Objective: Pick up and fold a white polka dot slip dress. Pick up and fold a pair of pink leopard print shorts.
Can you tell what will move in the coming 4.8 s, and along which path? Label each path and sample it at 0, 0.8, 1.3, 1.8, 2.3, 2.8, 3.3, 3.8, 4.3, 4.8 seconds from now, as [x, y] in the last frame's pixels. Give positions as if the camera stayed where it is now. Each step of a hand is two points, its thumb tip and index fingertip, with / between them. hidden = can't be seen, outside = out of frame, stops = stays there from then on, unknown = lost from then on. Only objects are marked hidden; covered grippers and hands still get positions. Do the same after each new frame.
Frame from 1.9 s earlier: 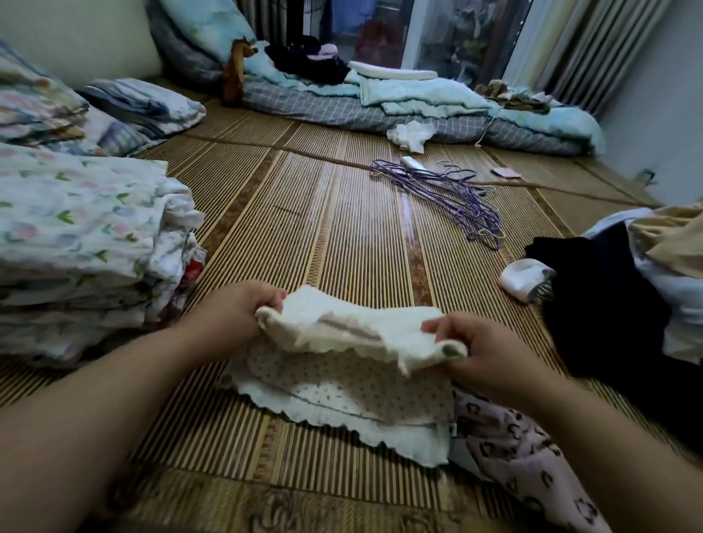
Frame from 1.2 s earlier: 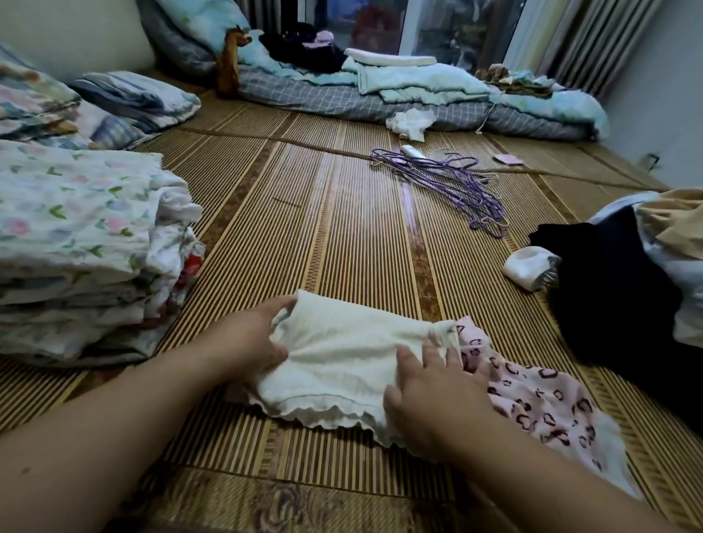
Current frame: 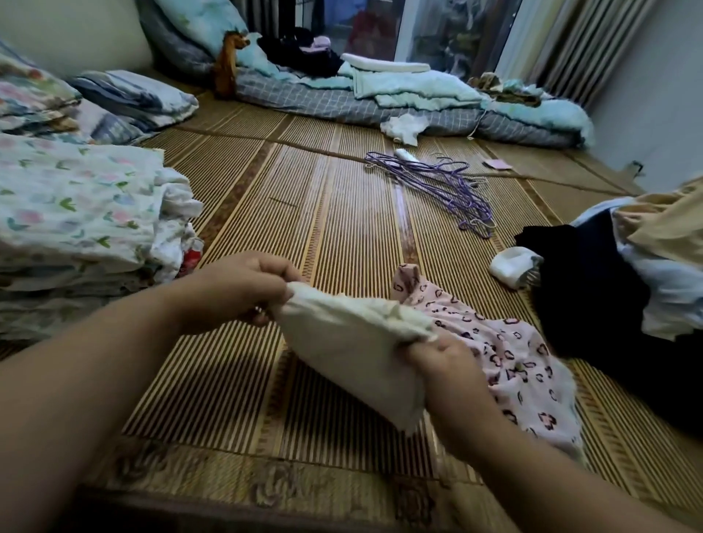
white polka dot slip dress: [360, 346] [378, 349] [289, 216] [35, 119] [75, 178] [83, 147] [42, 159] stops
pink leopard print shorts: [505, 363] [505, 363] [505, 363] [505, 363] [505, 363] [505, 363] [457, 333] [475, 363] [412, 374] [436, 351]
left hand: [296, 293]/[307, 298] [366, 319]/[368, 306] [222, 168]/[242, 180] outside [39, 190]/[31, 182] [99, 148]/[69, 100] [425, 382]/[441, 329] [401, 329]/[426, 286] [407, 278]/[405, 291] [331, 250]/[329, 255]
right hand: [392, 346]/[372, 328] [393, 349]/[426, 340] [340, 168]/[316, 193] [117, 68]/[121, 92] [123, 178]/[119, 164] [187, 159]/[200, 132] [445, 373]/[452, 345] [475, 316]/[488, 319] [379, 317]/[390, 305] [488, 271]/[486, 270]

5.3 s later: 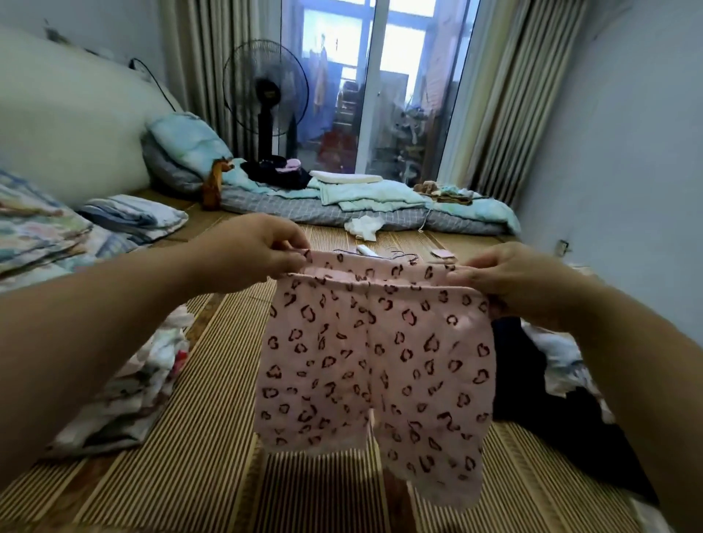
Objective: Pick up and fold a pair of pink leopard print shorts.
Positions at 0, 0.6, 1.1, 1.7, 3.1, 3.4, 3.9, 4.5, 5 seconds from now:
pink leopard print shorts: [376, 357] [362, 409] [350, 422] [355, 339] [339, 429] [343, 433] [275, 340] [91, 310] [126, 307]
left hand: [308, 260]/[310, 266] [327, 310]/[318, 323] [379, 306]/[367, 326] [341, 262]/[349, 266] [315, 412]/[281, 425] [322, 410]/[308, 404] [234, 327]/[264, 302] [43, 278]/[57, 255] [97, 293]/[101, 267]
right hand: [440, 277]/[437, 289] [403, 303]/[406, 327] [377, 322]/[369, 329] [394, 267]/[380, 262] [354, 392]/[372, 378] [350, 411]/[366, 413] [296, 301]/[293, 297] [123, 269]/[142, 264] [151, 278]/[165, 265]

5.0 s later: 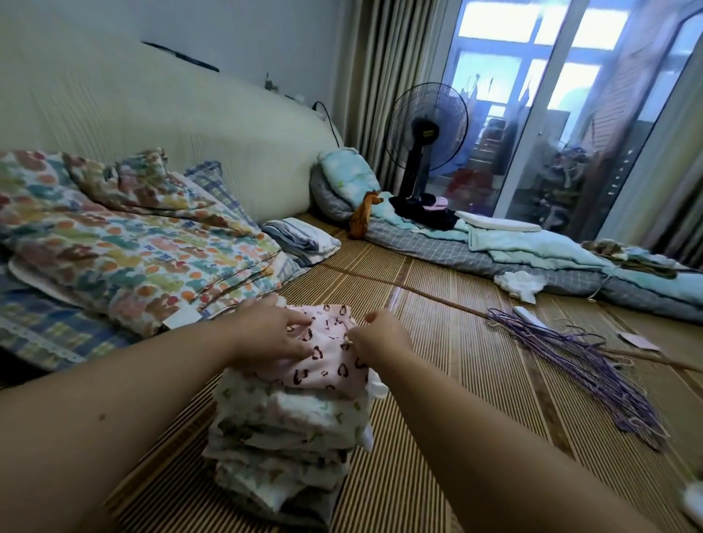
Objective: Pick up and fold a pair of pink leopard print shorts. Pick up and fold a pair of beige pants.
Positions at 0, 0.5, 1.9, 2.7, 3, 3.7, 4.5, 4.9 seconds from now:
pink leopard print shorts: [319, 352] [273, 327] stops
beige pants: outside outside outside [655, 479] [594, 476] [553, 461] outside [667, 484]
left hand: [318, 346]/[316, 313] [500, 416]/[498, 368] outside outside outside outside/[613, 464] [661, 317]/[664, 333] outside
right hand: [356, 332]/[364, 318] [487, 389]/[484, 370] outside outside outside outside/[675, 479] outside outside

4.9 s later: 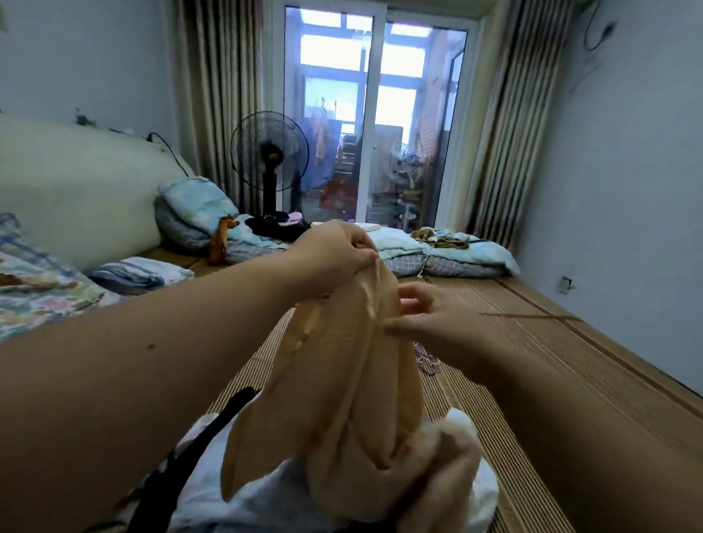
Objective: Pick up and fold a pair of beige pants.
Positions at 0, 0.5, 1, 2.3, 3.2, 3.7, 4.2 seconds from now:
beige pants: [346, 390] [413, 447] [405, 384] [378, 331] [376, 358] [378, 347] [416, 277]
left hand: [375, 247]/[378, 253] [413, 278]/[409, 284] [352, 207]/[354, 211] [276, 204]/[282, 214] [309, 280]/[262, 281] [288, 249]/[265, 257] [307, 101]/[303, 106]
right hand: [378, 326]/[379, 302] [393, 311]/[400, 320] [436, 358]/[433, 366] [446, 256]/[440, 263] [498, 270]/[506, 295] [498, 284]/[512, 299] [581, 138]/[584, 103]

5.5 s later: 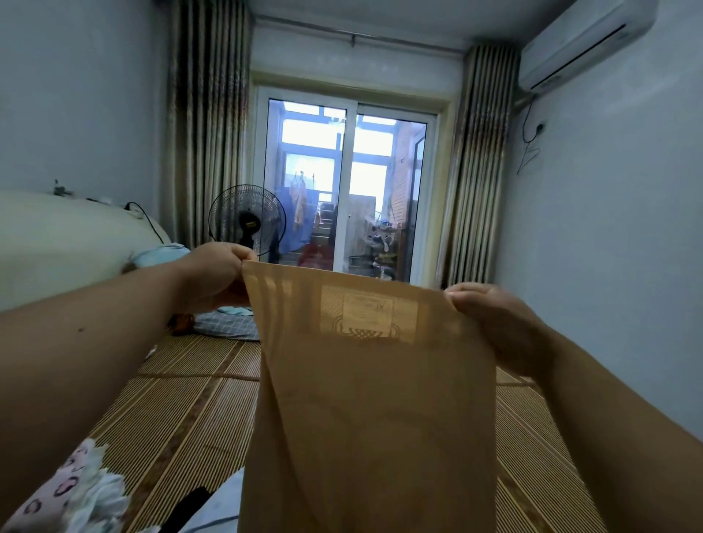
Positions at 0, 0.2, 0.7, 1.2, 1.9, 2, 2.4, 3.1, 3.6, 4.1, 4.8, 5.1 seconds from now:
beige pants: [373, 407] [358, 413] [358, 405] [390, 349] [388, 385] [398, 393] [440, 371] [468, 434] [409, 416] [400, 492] outside outside
left hand: [250, 279]/[254, 276] [231, 292]/[239, 292] [265, 297]/[246, 289] [290, 210]/[296, 193] [404, 249]/[408, 239] [400, 252]/[399, 249] [424, 276]/[410, 254] [470, 277]/[460, 278] unknown
right hand: [443, 306]/[433, 318] [448, 360]/[439, 351] [476, 288]/[481, 283] [516, 189]/[499, 194] [395, 233]/[385, 236] [396, 239]/[388, 241] [465, 204]/[454, 205] [488, 257]/[490, 240] [447, 499]/[433, 487] outside [406, 468]/[407, 483] outside/[250, 504]

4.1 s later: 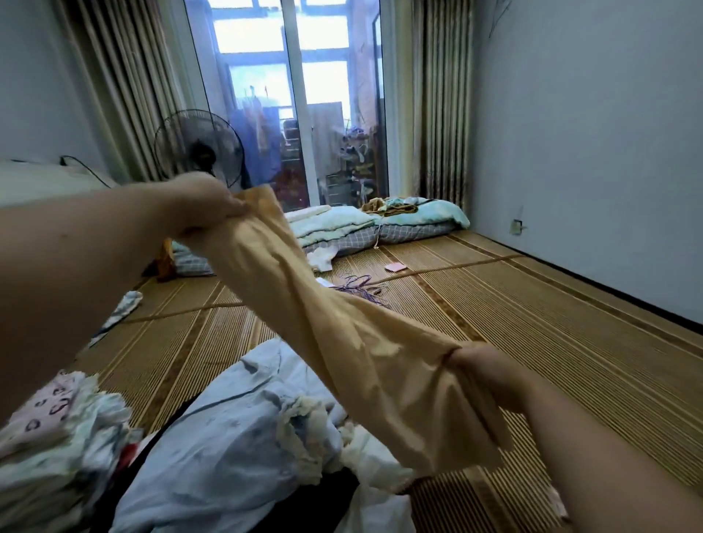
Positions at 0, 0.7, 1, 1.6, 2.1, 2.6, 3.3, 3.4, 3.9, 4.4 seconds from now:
beige pants: [351, 352] [280, 404] [216, 435] [238, 430] [317, 431] [283, 430] [357, 441] [356, 438] [357, 419] [483, 382]
left hand: [249, 212]/[229, 223] [114, 371]/[113, 375] [120, 395]/[120, 396] [261, 339]/[270, 359] [257, 425]/[263, 385] [273, 344]/[271, 311] [339, 430]/[333, 398] [339, 427]/[328, 388] [341, 381]/[387, 313] [444, 383]/[442, 361]
right hand: [443, 366]/[438, 373] [360, 334]/[364, 346] [216, 418]/[230, 389] [304, 332]/[261, 351] [256, 454]/[260, 424] [259, 379]/[247, 379] [356, 456]/[359, 430] [348, 460]/[346, 434] [372, 396]/[363, 368] [491, 328]/[494, 324]

